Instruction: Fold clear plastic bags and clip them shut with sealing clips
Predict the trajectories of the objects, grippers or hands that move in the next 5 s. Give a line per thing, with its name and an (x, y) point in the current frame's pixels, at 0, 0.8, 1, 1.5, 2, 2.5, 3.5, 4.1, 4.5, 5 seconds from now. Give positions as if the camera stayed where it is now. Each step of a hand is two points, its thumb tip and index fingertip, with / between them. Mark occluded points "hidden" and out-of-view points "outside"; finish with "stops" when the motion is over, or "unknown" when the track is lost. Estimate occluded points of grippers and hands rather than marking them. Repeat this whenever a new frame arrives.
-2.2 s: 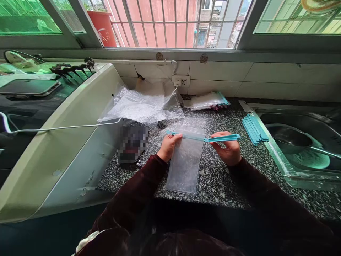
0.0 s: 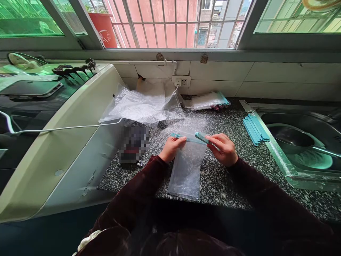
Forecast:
clear plastic bag: (187, 164) (190, 164) (190, 164) (191, 164) (192, 165) (191, 165) (188, 176) (196, 160) (197, 152) (206, 141)
blue sealing clip: (195, 138) (192, 139) (192, 138) (191, 138) (191, 138) (192, 138) (195, 146) (201, 136) (204, 133) (215, 123)
left hand: (187, 137)/(181, 146) (189, 138)/(182, 148) (189, 139)/(181, 149) (190, 139)/(181, 149) (190, 141)/(184, 148) (186, 134)/(177, 144) (193, 142)/(187, 148) (196, 146)/(194, 153) (194, 144)/(190, 152) (195, 148)/(187, 155)
right hand: (208, 144)/(204, 137) (208, 143)/(202, 138) (207, 143)/(202, 139) (207, 143)/(201, 139) (207, 143)/(201, 139) (206, 143)/(201, 139) (201, 151)/(204, 152) (210, 140)/(211, 139) (213, 137)/(215, 138) (226, 129)/(224, 129)

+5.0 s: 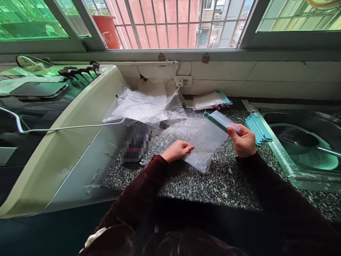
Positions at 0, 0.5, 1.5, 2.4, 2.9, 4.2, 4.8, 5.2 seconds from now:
clear plastic bag: (208, 141) (199, 162) (193, 148) (193, 157) (204, 126) (209, 99) stops
blue sealing clip: (217, 123) (201, 140) (190, 127) (196, 137) (213, 111) (226, 98) stops
left hand: (197, 147)/(188, 155) (197, 145)/(194, 143) (180, 128)/(178, 131) (189, 134)/(183, 140) (199, 127)/(197, 129) (191, 114)/(191, 110) (146, 125)/(145, 119) (147, 125)/(147, 119)
right hand: (228, 128)/(226, 128) (212, 141)/(212, 142) (204, 152)/(207, 156) (209, 139)/(208, 136) (223, 121)/(223, 121) (218, 103)/(223, 106) (159, 125)/(156, 121) (164, 118)/(165, 121)

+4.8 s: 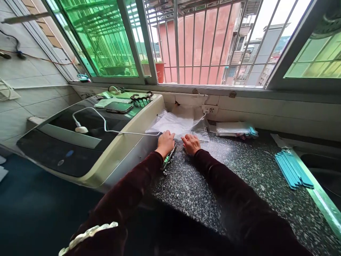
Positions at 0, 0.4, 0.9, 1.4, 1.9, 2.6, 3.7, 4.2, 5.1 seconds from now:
clear plastic bag: (176, 127) (178, 126) (197, 140) (226, 167) (233, 179) (238, 210) (226, 232) (203, 213) (196, 213)
left hand: (174, 141)/(174, 135) (175, 140)/(175, 136) (181, 156)/(181, 155) (212, 173)/(208, 177) (213, 190)/(212, 192) (190, 218)/(199, 218) (166, 253)/(176, 254) (155, 240)/(160, 232) (152, 253)/(158, 251)
right hand: (183, 142)/(181, 139) (190, 138)/(190, 140) (221, 157)/(221, 159) (231, 198)/(247, 189) (273, 202)/(265, 198) (263, 201)/(253, 198) (247, 192)/(250, 180) (227, 172)/(227, 166) (219, 163)/(219, 155)

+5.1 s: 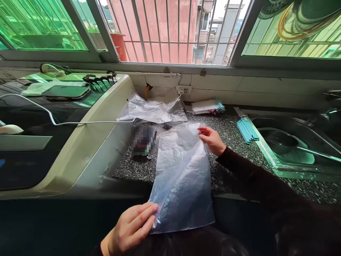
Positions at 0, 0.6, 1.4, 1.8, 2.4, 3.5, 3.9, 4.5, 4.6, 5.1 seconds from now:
clear plastic bag: (183, 178) (192, 169) (189, 182) (189, 181) (188, 184) (188, 152) stops
left hand: (149, 223)/(154, 220) (167, 199)/(169, 195) (159, 222)/(165, 217) (160, 208)/(164, 195) (166, 180)/(170, 178) (166, 165)/(164, 172) (167, 167)/(164, 163) (176, 180)/(177, 168) (179, 179)/(179, 166) (180, 176)/(179, 164)
right hand: (197, 136)/(196, 130) (212, 146)/(205, 144) (214, 186)/(209, 167) (216, 177)/(206, 174) (218, 173)/(207, 169) (206, 146)/(208, 146) (214, 162)/(214, 153) (216, 165)/(213, 159) (212, 166)/(208, 161) (213, 167)/(212, 170)

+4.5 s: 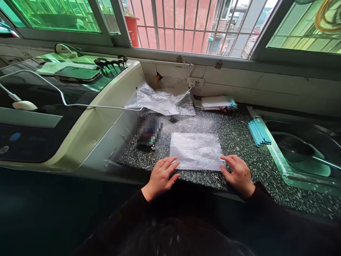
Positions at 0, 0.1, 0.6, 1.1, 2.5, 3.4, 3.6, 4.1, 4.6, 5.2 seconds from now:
clear plastic bag: (196, 151) (195, 150) (195, 150) (199, 154) (201, 178) (198, 156) (197, 156) (197, 157) (201, 157) (206, 157)
left hand: (179, 174)/(180, 162) (181, 173)/(183, 161) (182, 170)/(183, 158) (196, 167)/(197, 167) (177, 170)/(181, 170) (177, 163)/(174, 169) (176, 164)/(174, 170) (181, 172)/(184, 168) (192, 167)/(193, 169) (200, 164)/(198, 165)
right hand: (221, 164)/(219, 158) (216, 165)/(213, 160) (218, 166)/(216, 169) (216, 178)/(212, 176) (217, 176)/(213, 175) (212, 172)/(213, 169) (213, 171)/(211, 171) (216, 170)/(212, 171) (208, 168)/(204, 166) (213, 169)/(213, 160)

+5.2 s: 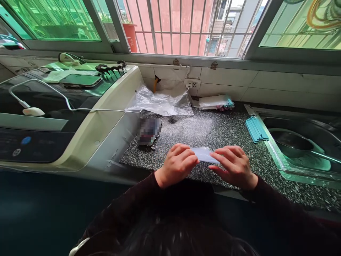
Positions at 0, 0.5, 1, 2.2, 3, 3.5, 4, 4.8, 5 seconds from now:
clear plastic bag: (203, 154) (203, 151) (197, 147) (197, 147) (197, 146) (196, 148) (194, 149) (195, 152) (195, 153)
blue sealing clip: hidden hidden hidden hidden (250, 129) (240, 128) (215, 127) (202, 135) (202, 134)
left hand: (197, 161)/(195, 162) (188, 142)/(187, 147) (194, 127)/(189, 130) (198, 133)/(196, 136) (196, 131)/(193, 136) (198, 134)/(196, 136) (195, 135)/(195, 135) (197, 137)/(197, 138) (198, 136)/(197, 138)
right hand: (210, 165)/(210, 157) (212, 148)/(213, 154) (210, 130)/(210, 132) (225, 127)/(225, 129) (246, 133)/(251, 138) (241, 133)/(245, 136) (220, 133)/(222, 134) (209, 140)/(210, 140) (208, 140)/(210, 140)

